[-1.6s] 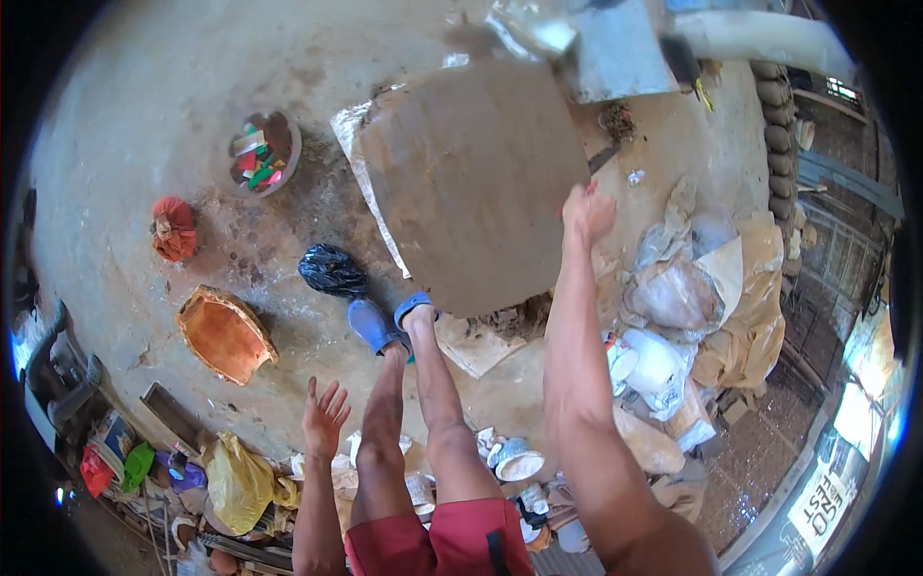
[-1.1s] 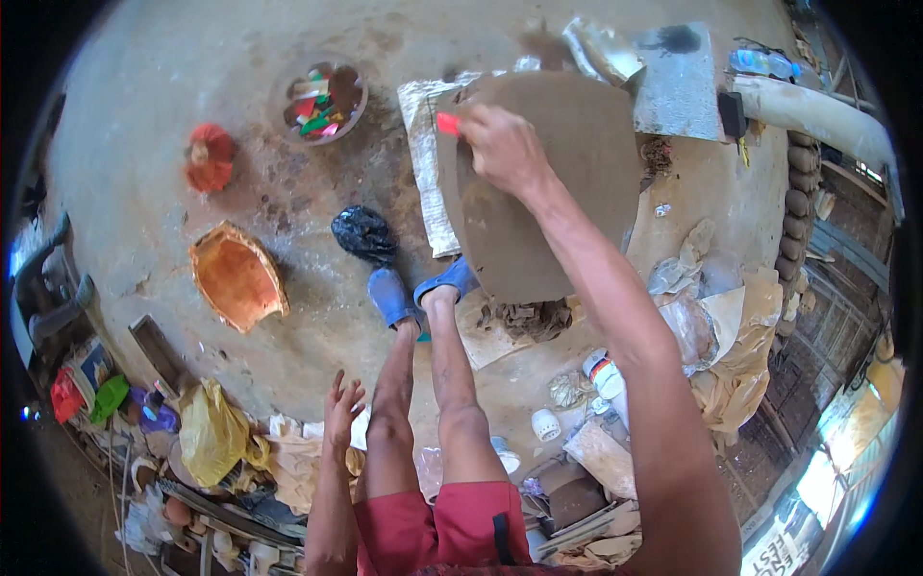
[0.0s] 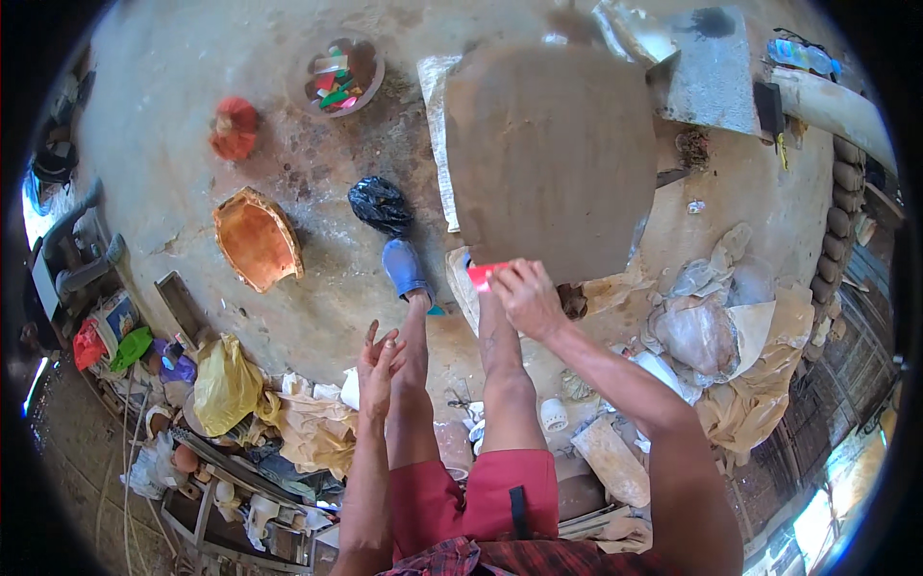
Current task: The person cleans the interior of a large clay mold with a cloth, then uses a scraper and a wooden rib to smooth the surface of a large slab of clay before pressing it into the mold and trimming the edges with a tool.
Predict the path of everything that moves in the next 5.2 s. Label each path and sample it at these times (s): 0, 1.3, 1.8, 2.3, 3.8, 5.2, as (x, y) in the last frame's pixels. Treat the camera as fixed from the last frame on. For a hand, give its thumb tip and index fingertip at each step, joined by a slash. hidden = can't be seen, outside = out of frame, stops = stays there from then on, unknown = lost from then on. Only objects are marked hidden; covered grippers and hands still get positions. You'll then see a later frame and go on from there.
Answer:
red plastic scraper: (486, 274) hidden hidden hidden (415, 176) (415, 176)
long dark smoothing blade: (671, 177) (689, 235) (680, 266) (766, 164) (493, 43) (540, 73)
left hand: (389, 341)/(374, 323) (690, 174)/(675, 161) (702, 190)/(703, 202) (693, 333)/(689, 329) (372, 124)/(375, 92) (406, 118)/(416, 93)
right hand: (504, 292)/(494, 277) (638, 376)/(662, 349) (630, 419)/(639, 400) (712, 331)/(720, 311) (647, 85)/(625, 63) (675, 121)/(663, 96)

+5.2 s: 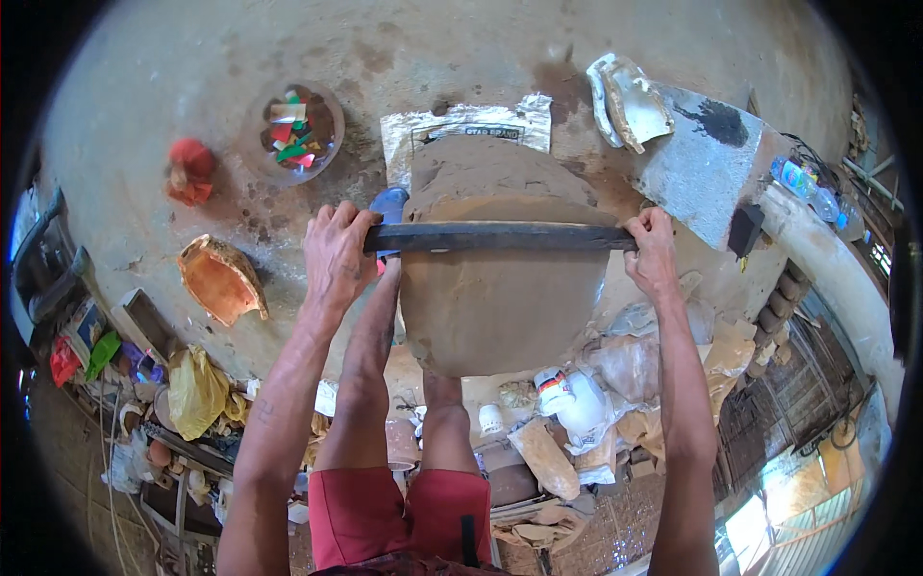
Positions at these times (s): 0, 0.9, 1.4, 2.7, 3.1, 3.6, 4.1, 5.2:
long dark smoothing blade: (500, 236) (520, 366) (525, 396) (629, 374) (644, 311) stops
large smooth clay slab: (502, 262) (502, 262) (502, 262) (502, 262) (502, 262) (497, 275) (530, 306) (542, 395)
left hand: (362, 248)/(372, 222) (372, 312)/(381, 297) (389, 361)/(393, 352) (477, 418)/(481, 399) (464, 424)/(458, 405) (439, 404)/(440, 382) (488, 390)/(506, 355) (543, 466)/(567, 393)
right hand: (634, 250)/(631, 224) (606, 300)/(605, 283) (570, 357)/(574, 342) (557, 399)/(565, 386) (590, 264)/(577, 266) (512, 352)/(499, 347) (512, 385)/(509, 392) (504, 442)/(485, 409)

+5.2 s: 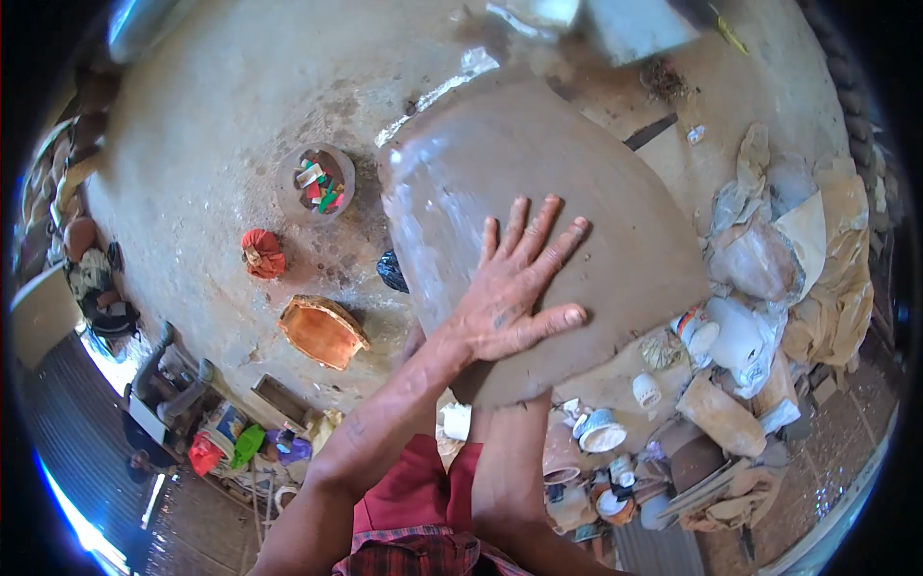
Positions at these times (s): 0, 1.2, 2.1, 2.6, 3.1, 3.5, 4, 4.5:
large smooth clay slab: (537, 230) (352, 352) (334, 326) (329, 324) (332, 322) (331, 315) (336, 298) (335, 300)
right hand: (594, 359)/(565, 332) (335, 362)/(338, 343) (336, 308)/(344, 284) (335, 317)/(334, 306) (324, 338)/(317, 326) (321, 332)/(321, 322) (329, 307)/(331, 294) (355, 294)/(347, 284)

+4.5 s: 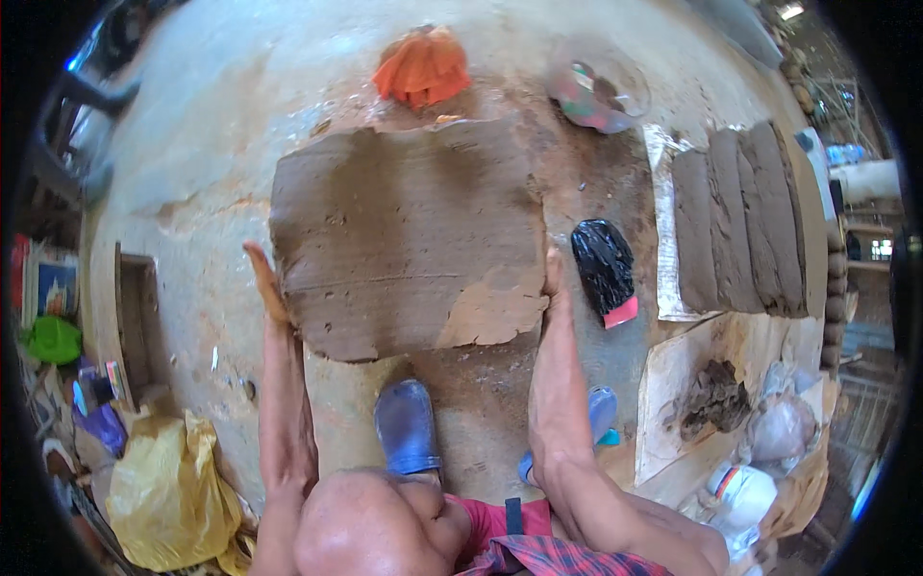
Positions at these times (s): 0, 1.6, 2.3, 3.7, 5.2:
large smooth clay slab: (411, 240) (520, 277) (511, 271) (535, 245) (528, 265)
right hand: (573, 219)/(516, 213) (652, 279)/(650, 255) (548, 307)/(599, 245) (476, 195)/(531, 150) (459, 216)/(503, 175)

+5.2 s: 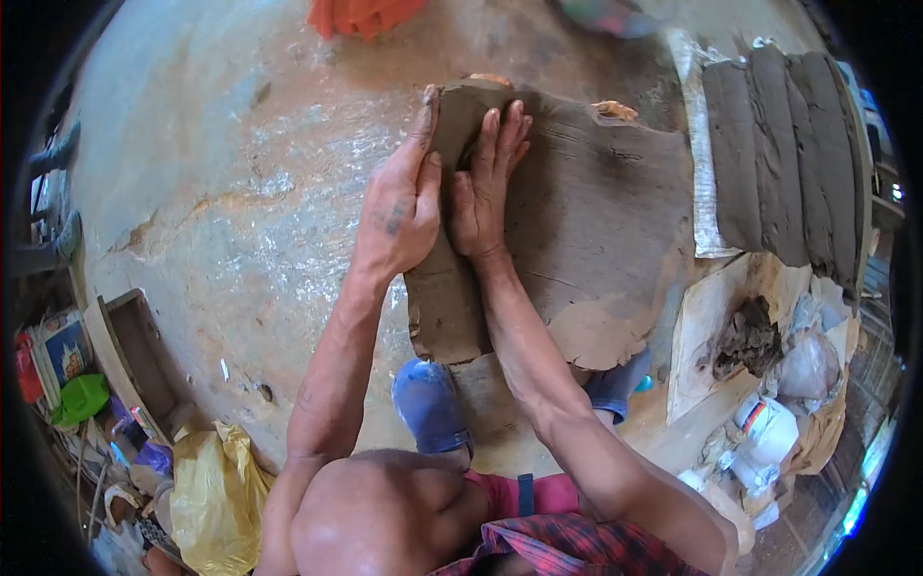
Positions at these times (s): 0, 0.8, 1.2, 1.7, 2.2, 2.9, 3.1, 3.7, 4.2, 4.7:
large smooth clay slab: (548, 228) (591, 274) (544, 242) (542, 232) (546, 230) (533, 225) (531, 227) (521, 223) (539, 231) (520, 224)
left hand: (434, 159)/(431, 91) (579, 279)/(541, 157) (617, 251)/(609, 183) (601, 198)/(574, 140) (640, 183)/(588, 105) (653, 79)/outside (641, 181)/(610, 102) (633, 266)/(615, 184) (334, 168)/(292, 110) (315, 203)/(369, 150)
right hand: (446, 173)/(500, 105) (690, 367)/(716, 305) (626, 322)/(656, 274) (649, 270)/(662, 233) (671, 260)/(675, 228) (647, 242)/(682, 204) (646, 239)/(684, 199) (691, 228)/(692, 182) (630, 210)/(582, 158) (585, 169)/(514, 161)

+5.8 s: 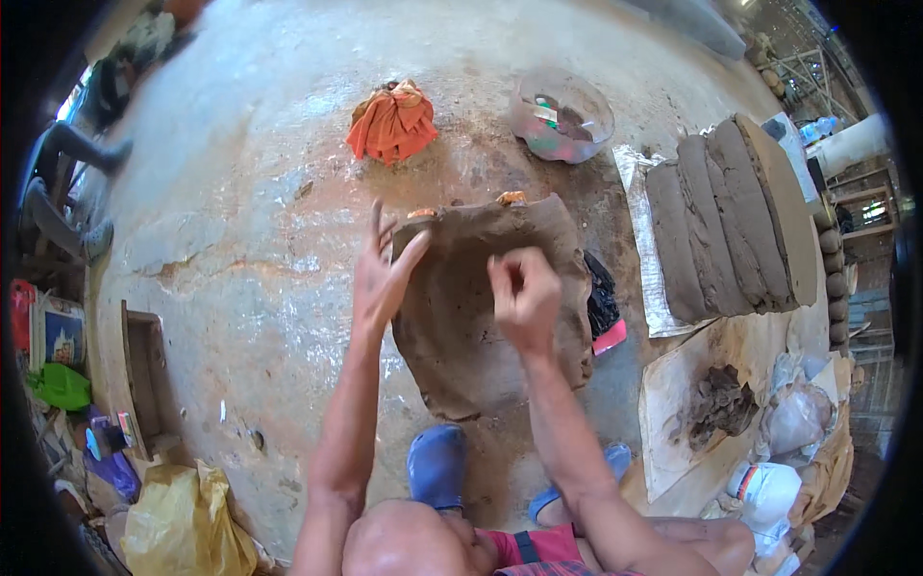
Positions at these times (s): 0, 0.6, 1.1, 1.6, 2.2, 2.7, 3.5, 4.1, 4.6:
left hand: (419, 234)/(381, 206) (458, 226)/(432, 210) (456, 226)/(445, 213) (463, 227)/(445, 211) (459, 216)/(441, 205) (457, 208)/(453, 203) (447, 239)/(442, 183) (439, 250)/(436, 186) (439, 249)/(430, 201)
right hand: (496, 258)/(505, 270) (504, 223)/(528, 206) (494, 227)/(517, 204) (486, 228)/(522, 203) (476, 223)/(513, 191) (494, 219)/(485, 210) (482, 207)/(474, 189) (454, 273)/(464, 218) (473, 267)/(472, 204)

